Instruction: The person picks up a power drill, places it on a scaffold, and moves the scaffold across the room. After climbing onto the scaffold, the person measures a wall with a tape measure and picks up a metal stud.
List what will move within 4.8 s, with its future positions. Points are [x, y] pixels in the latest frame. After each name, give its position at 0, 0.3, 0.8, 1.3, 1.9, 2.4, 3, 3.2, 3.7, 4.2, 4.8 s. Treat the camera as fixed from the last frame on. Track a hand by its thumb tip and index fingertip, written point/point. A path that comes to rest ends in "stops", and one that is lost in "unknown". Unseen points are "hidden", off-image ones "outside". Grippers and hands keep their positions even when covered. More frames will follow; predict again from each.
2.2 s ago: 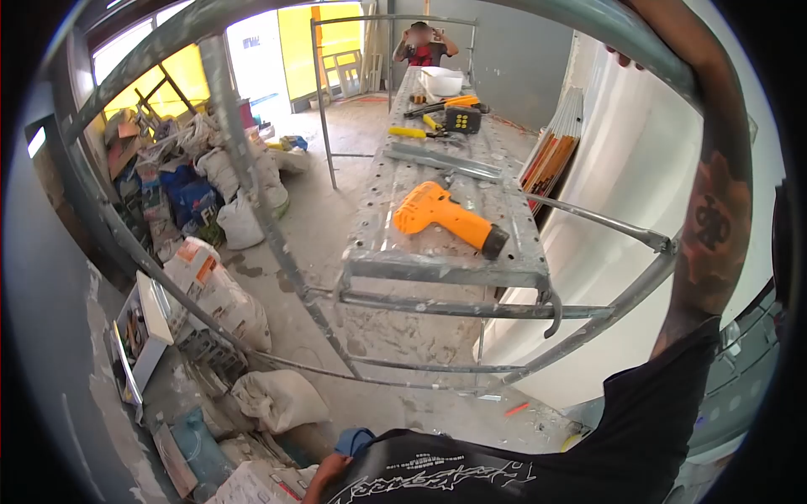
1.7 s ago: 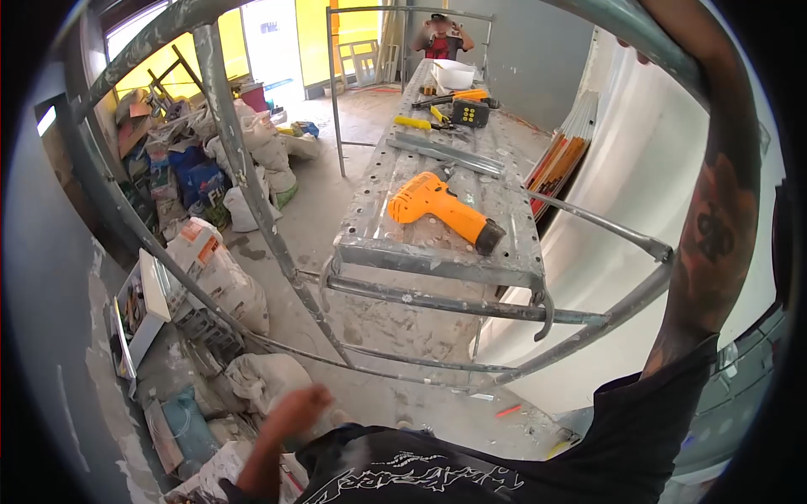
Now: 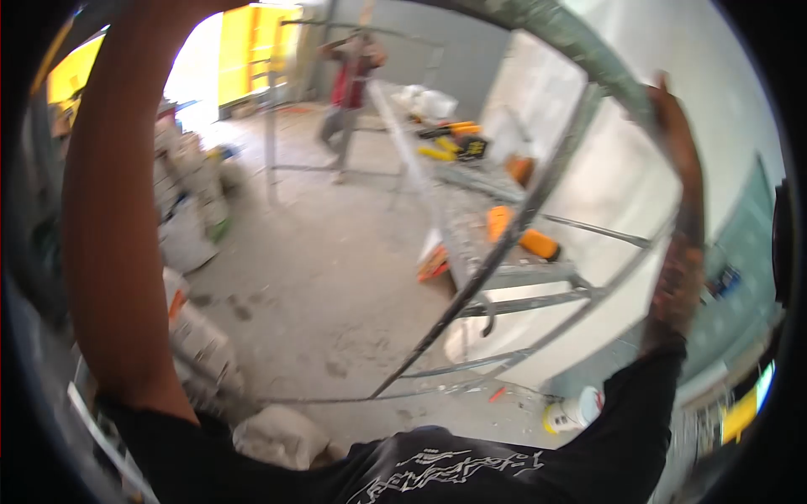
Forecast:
left hand: outside outside outside outside outside [607, 21]/outside [617, 42]/[581, 30] [561, 11]/outside [550, 25]/outside [561, 6]/outside [659, 103]/[631, 90]
right hand: [647, 69]/[630, 93] [640, 49]/[619, 93] [646, 50]/[622, 90] [660, 71]/[638, 103] [690, 149]/[677, 174] [696, 162]/[679, 173] [696, 154]/[678, 165] [696, 156]/[680, 160] [695, 164]/[681, 168] [689, 159]/[678, 165] [691, 151]/[690, 156]

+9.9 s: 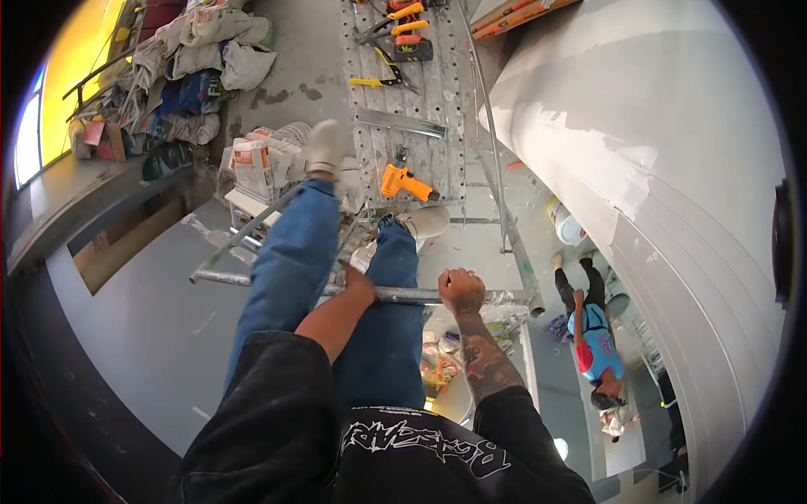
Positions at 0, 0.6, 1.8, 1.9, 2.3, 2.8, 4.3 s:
left hand: [377, 294]/[372, 273] [338, 267]/[337, 243] [33, 282]/[47, 262] [32, 253]/[45, 234] unknown

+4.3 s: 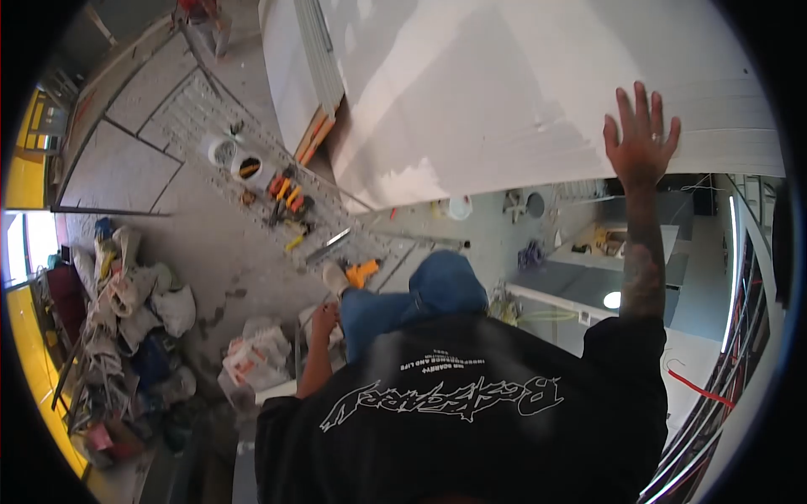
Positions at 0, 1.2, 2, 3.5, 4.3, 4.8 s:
orange and black tape measure: [248, 198] [248, 198] [248, 198] [291, 202] [383, 199] [451, 205]
left hand: [334, 306]/[334, 307] [331, 328]/[329, 334] [316, 333]/[325, 338] [302, 203]/[288, 200] [364, 195]/[355, 193] [328, 203]/[317, 182]
right hand: [614, 117]/[621, 90] [615, 122]/[620, 100] [403, 175]/[389, 155] [335, 206]/[338, 199] [373, 223]/[374, 172] [438, 216]/[428, 192]

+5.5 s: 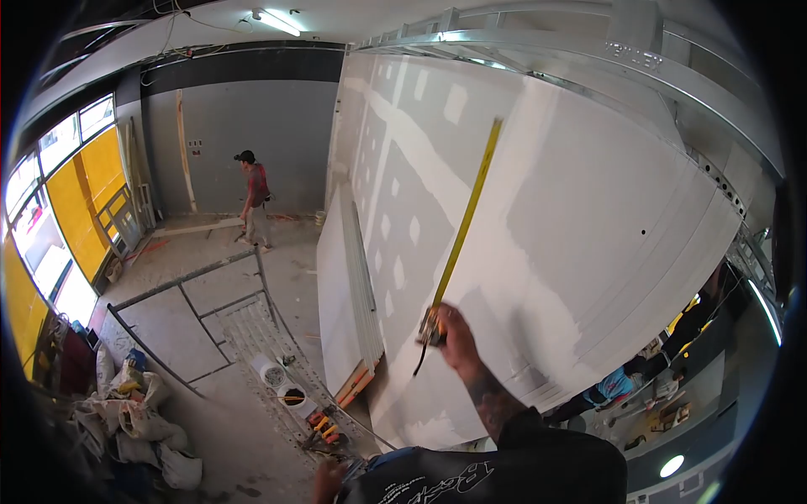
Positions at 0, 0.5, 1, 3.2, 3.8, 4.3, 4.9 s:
orange and black tape measure: [431, 328] [452, 206] [455, 187] hidden [449, 188] [388, 337] [394, 424]
left hand: [341, 467]/[335, 463] outside/[328, 500] outside unknown
right hand: [444, 312]/[435, 309] [462, 183]/[458, 183] [463, 166]/[461, 166] unknown

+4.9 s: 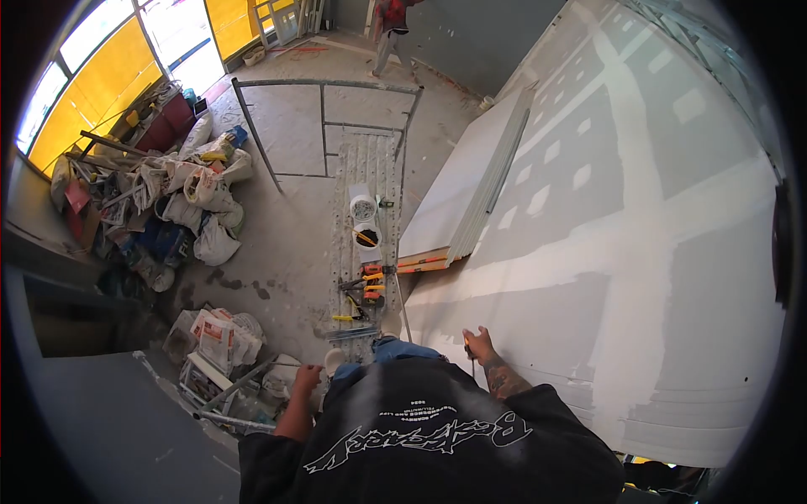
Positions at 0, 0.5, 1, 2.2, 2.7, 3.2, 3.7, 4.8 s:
orange and black tape measure: [470, 348] [471, 357] hidden [380, 317] [408, 326] [440, 343] hidden hidden
left hand: [320, 365]/[319, 370] [321, 360]/[319, 365] [318, 365]/[314, 369] [329, 411]/[335, 415] [324, 406]/[326, 409] [315, 385]/[317, 392] [310, 363]/[310, 369] [312, 365]/[310, 369]
right hand: [465, 331]/[480, 327] [463, 342]/[473, 339] [458, 355]/[467, 353] [359, 317]/[364, 307] [399, 328]/[406, 317] [434, 344]/[439, 336] [447, 381]/[453, 376] [443, 372]/[449, 365]

